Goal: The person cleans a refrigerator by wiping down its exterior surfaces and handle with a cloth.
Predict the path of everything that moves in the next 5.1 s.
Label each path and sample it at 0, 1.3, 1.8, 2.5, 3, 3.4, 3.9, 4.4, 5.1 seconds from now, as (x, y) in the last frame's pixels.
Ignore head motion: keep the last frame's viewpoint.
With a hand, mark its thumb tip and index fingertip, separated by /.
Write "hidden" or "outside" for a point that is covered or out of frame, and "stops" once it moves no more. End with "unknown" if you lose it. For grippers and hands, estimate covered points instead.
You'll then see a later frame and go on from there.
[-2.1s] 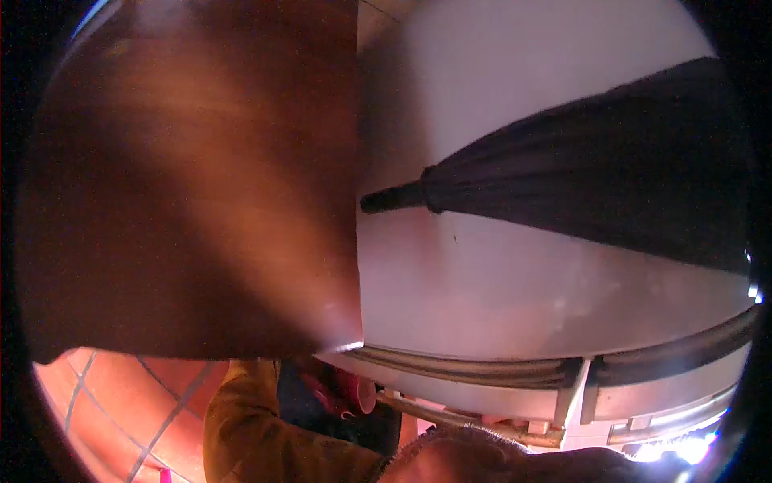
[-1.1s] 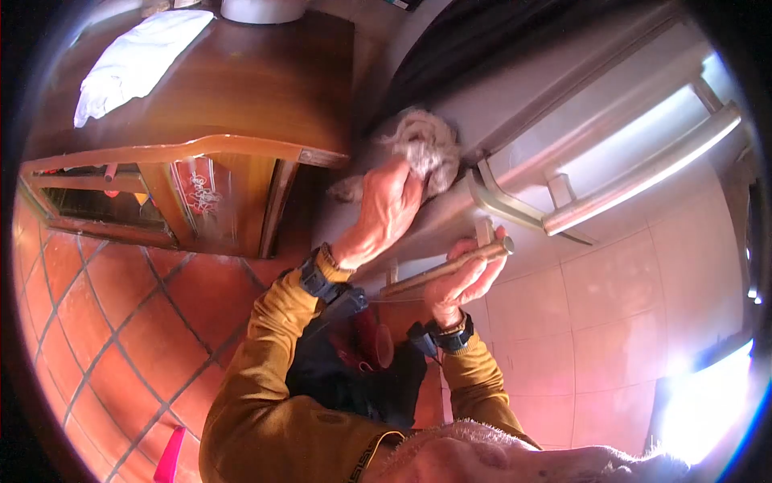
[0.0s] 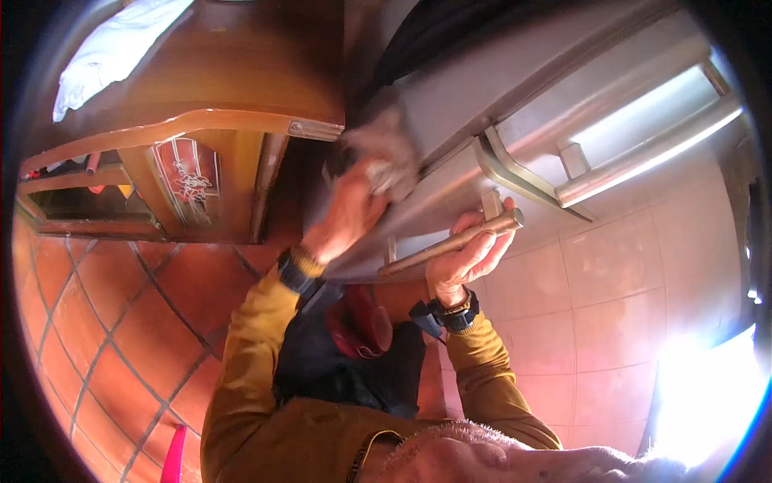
light gray cleaning cloth: (386, 155) (322, 272) (310, 294) (372, 322) (351, 326) (324, 321) (340, 181) (381, 140) (396, 126)
left hand: (387, 178)/(397, 171) (301, 274)/(322, 255) (257, 277)/(287, 267) (332, 328)/(317, 288) (341, 319)/(350, 313) (315, 296)/(339, 285) (352, 217)/(359, 193) (388, 190)/(394, 149) (399, 172)/(404, 147)
right hand: (495, 229)/(510, 196) (348, 313)/(347, 290) (369, 290)/(350, 295) (383, 288)/(361, 284) (376, 304)/(359, 275) (359, 286)/(348, 264) (422, 220)/(481, 202) (429, 208)/(491, 210) (430, 209)/(494, 210)

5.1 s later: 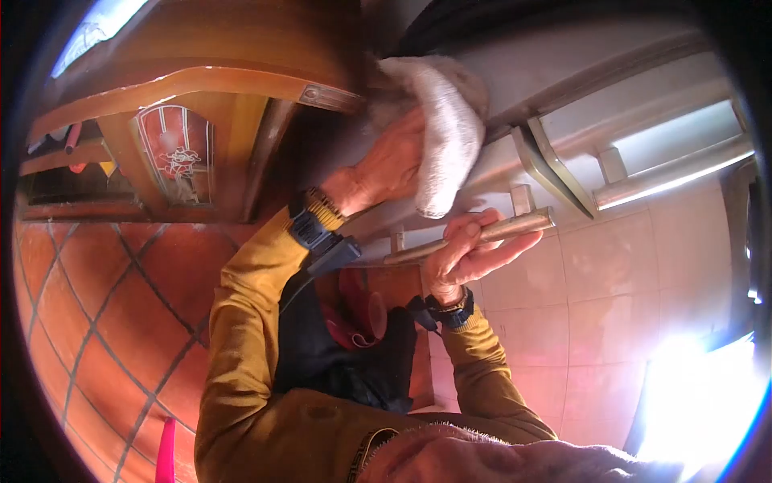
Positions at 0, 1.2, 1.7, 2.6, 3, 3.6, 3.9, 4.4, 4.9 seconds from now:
light gray cleaning cloth: (444, 121) (384, 177) (402, 159) (415, 93) (403, 90) (394, 127) (391, 112) (403, 146) (443, 114)
left hand: (442, 175)/(450, 147) (387, 183)/(399, 164) (405, 177)/(414, 158) (414, 120)/(420, 95) (398, 119)/(399, 92) (398, 125)/(398, 98) (397, 110)/(388, 83) (404, 125)/(412, 109) (454, 139)/(454, 127)

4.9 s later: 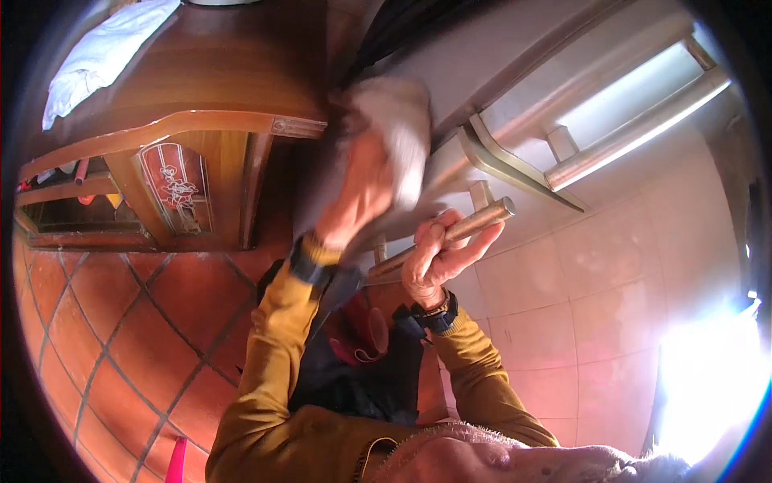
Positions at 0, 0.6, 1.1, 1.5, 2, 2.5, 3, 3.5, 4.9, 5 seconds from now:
light gray cleaning cloth: (398, 127) (400, 167) (350, 186) (336, 164) (350, 88) (361, 40) (379, 85) (388, 93) (391, 69) (391, 64)
left hand: (410, 148)/(412, 137) (430, 205)/(426, 174) (367, 200)/(371, 188) (348, 179)/(351, 165) (305, 197)/(307, 190) (301, 225)/(302, 220) stops
right hand: (433, 228)/(505, 228) (434, 233)/(510, 227) (440, 226)/(509, 223) (444, 232)/(509, 230) (437, 264)/(489, 261) (443, 247)/(490, 239) (441, 248)/(487, 238) (436, 263)/(483, 248) (440, 262)/(479, 243) (443, 263)/(481, 245)

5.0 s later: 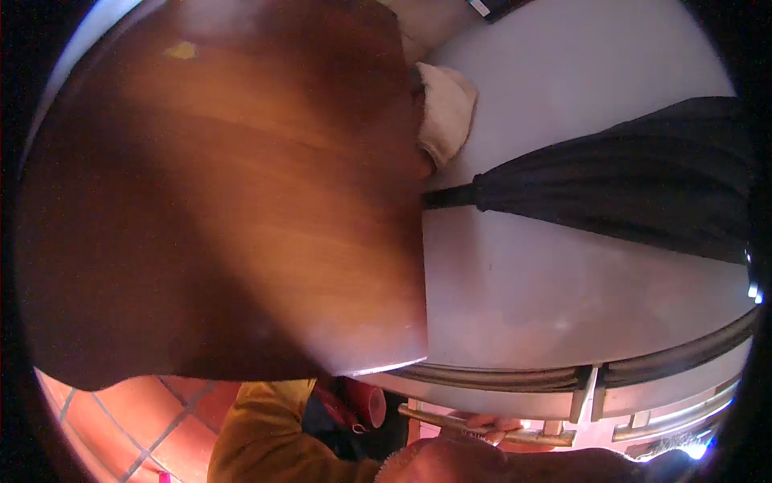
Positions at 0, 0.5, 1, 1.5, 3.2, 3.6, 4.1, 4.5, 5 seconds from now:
light gray cleaning cloth: (446, 111) (419, 79) hidden hidden (394, 319) (385, 344) (476, 286) (407, 383) (398, 401)
left hand: (302, 299)/(302, 288) (312, 297)/(312, 286) (310, 287)/(309, 277) (302, 284)/(302, 273) (391, 359)/(407, 339) (397, 374)/(398, 333) (442, 357)/(456, 311) (428, 397)/(442, 369) (437, 397)/(458, 363)
right hand: (477, 420)/(519, 406) (475, 407)/(513, 392) (464, 414)/(503, 399) (468, 432)/(504, 414) (493, 419)/(558, 416) (496, 420)/(561, 414) (487, 414)/(555, 413) (483, 401)/(552, 414) (477, 400)/(549, 419)

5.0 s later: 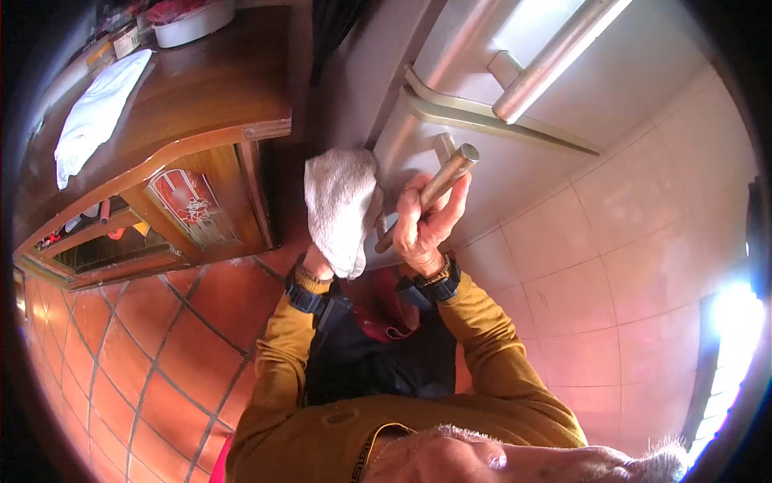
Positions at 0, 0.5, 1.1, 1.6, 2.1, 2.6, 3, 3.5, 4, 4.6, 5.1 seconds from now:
light gray cleaning cloth: (341, 205) (341, 212) (349, 178) (357, 165) (354, 177) (354, 170) (362, 165) (334, 257) (330, 284) (325, 285) (361, 225)
left hand: (381, 204)/(374, 161) (376, 206)/(370, 167) (377, 204)/(374, 168) (377, 201)/(374, 162) (371, 210)/(371, 178) (378, 204)/(377, 178) (381, 199)/(380, 177) (352, 246)/(344, 234) (337, 281)/(331, 272) (329, 275)/(327, 268) (374, 267)/(375, 254)
right hand: (409, 193)/(473, 180) (410, 193)/(476, 181) (411, 193)/(477, 179) (411, 194)/(477, 180) (411, 193)/(479, 179) (410, 195)/(477, 183) (411, 192)/(479, 179) (413, 194)/(482, 173) (410, 194)/(480, 171) (413, 192)/(480, 172) (416, 191)/(487, 172)

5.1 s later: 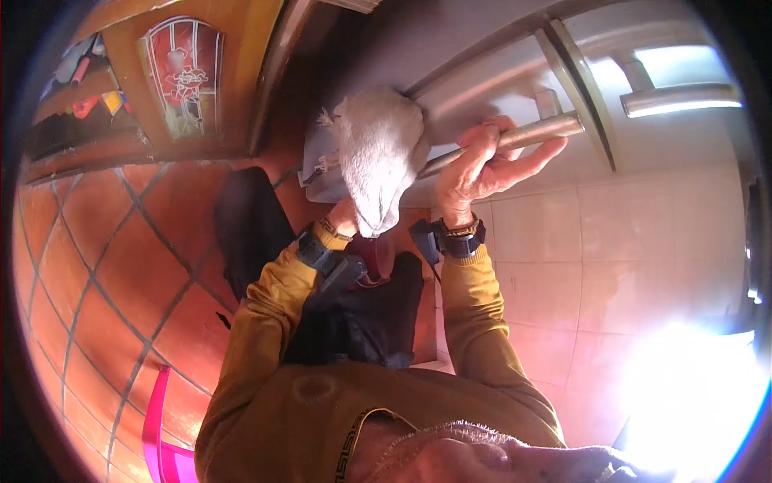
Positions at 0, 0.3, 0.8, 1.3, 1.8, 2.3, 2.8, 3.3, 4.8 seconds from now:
light gray cleaning cloth: (378, 151) (340, 174) (367, 155) (373, 146) (368, 158) (365, 163) (401, 131) (414, 115) (427, 126)
left hand: (379, 201)/(382, 187) (360, 194)/(362, 180) (368, 184)/(369, 171) (362, 192)/(363, 179) (379, 171)/(379, 156) (394, 162)/(389, 146) (423, 149)/(418, 132) (436, 139)/(429, 121) (462, 124)/(450, 105)
right hand: (492, 131)/(568, 144) (489, 129)/(567, 144) (486, 130)/(564, 144) (487, 133)/(564, 150) (485, 131)/(562, 147) (481, 130)/(551, 141) (427, 190)/(452, 171) (416, 272)/(417, 263) (407, 274)/(409, 269)

